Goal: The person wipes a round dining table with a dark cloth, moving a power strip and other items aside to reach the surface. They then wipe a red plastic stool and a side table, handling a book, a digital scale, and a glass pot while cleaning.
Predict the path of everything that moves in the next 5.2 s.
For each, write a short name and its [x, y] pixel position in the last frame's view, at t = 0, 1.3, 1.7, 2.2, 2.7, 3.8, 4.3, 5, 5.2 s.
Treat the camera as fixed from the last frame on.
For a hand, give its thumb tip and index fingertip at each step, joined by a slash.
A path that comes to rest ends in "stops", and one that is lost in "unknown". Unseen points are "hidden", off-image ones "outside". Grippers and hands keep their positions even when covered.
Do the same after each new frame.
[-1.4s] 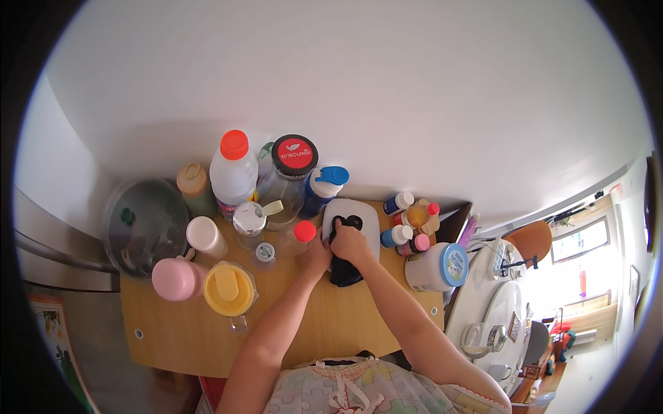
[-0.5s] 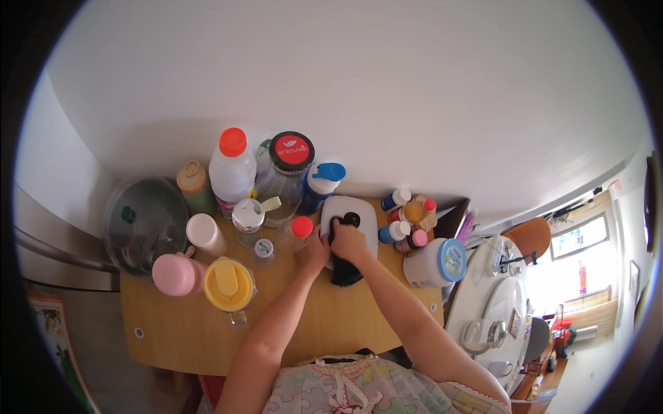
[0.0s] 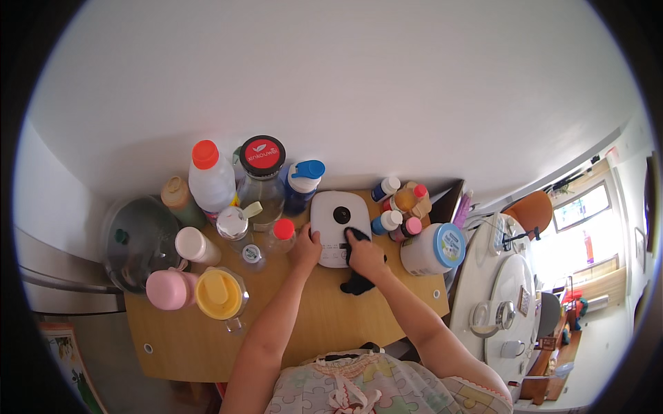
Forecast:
dark navy cloth: [358, 277] [359, 240] [356, 266] [329, 257] [339, 272] [356, 269] [368, 266] [367, 257] [354, 258]
left hand: [316, 233]/[309, 223] [317, 231]/[309, 223] [315, 230]/[308, 223] [304, 223]/[305, 229] [309, 229]/[306, 228] [307, 229]/[303, 228] [310, 228]/[306, 228] [313, 227]/[310, 228] unknown
right hand: [355, 249]/[349, 229] [350, 210]/[340, 196] [350, 240]/[346, 224] [322, 250]/[315, 229] [324, 279]/[321, 252] [352, 285]/[338, 262] [366, 278]/[347, 264] [373, 267]/[352, 262] [358, 269]/[336, 265]

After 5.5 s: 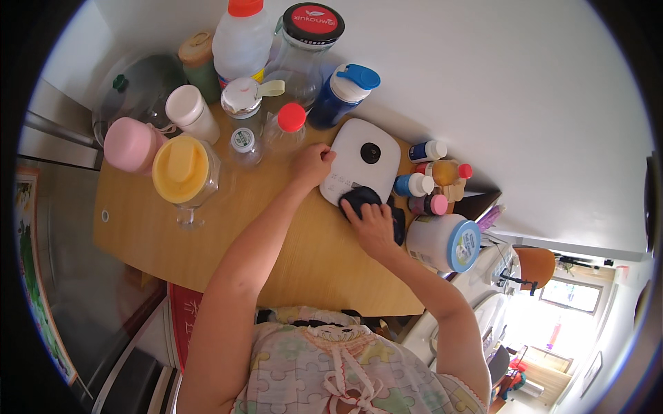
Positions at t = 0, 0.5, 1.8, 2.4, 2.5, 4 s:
dark navy cloth: [368, 205] [383, 216] [354, 249] [354, 249] [355, 250] [344, 277]
left hand: [333, 153]/[329, 153] [327, 151]/[322, 149] [338, 199]/[326, 146] [303, 177]/[300, 143] [300, 175]/[296, 143] [320, 184]/[316, 168]
right hand: [361, 219]/[344, 201] [373, 228]/[370, 202] [364, 223]/[372, 214] [366, 223]/[374, 214] [368, 223]/[376, 214] [363, 251]/[363, 242]

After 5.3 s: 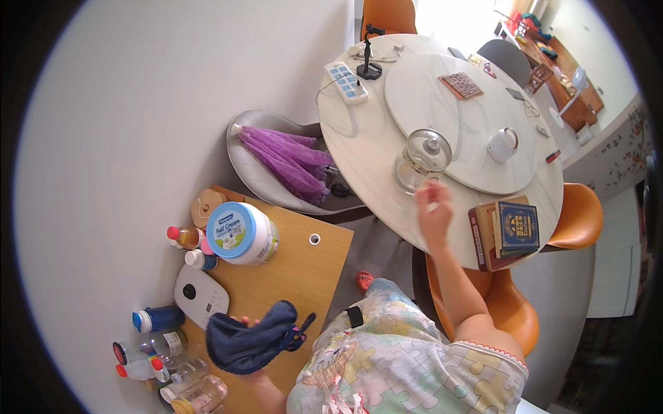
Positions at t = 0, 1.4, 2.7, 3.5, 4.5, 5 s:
dark navy cloth: [254, 337] [243, 327] hidden hidden hidden hidden
glass pot with metal lid: [422, 161] [375, 35] [225, 320] [264, 347] [279, 383] [281, 380]
right hand: [421, 190]/[428, 182] outside [244, 328]/[259, 330] [263, 340]/[276, 332] [272, 376]/[289, 359] [283, 378]/[288, 359]

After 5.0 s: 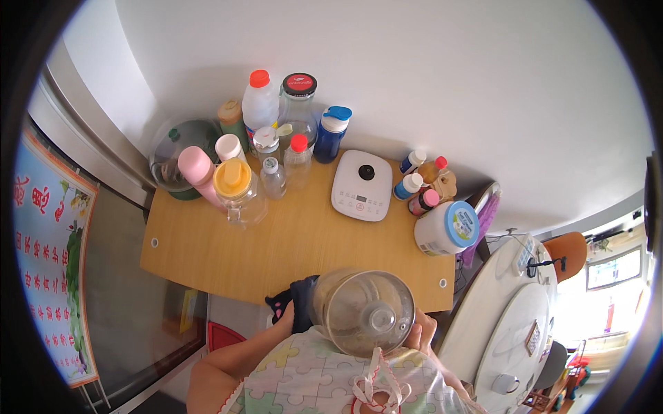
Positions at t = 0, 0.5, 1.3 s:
dark navy cloth: hidden [329, 244] [348, 230]
glass pot with metal lid: [363, 310] [390, 204] [391, 170]
right hand: [414, 324]/[400, 313] [450, 229]/[428, 235] [426, 186]/[412, 204]

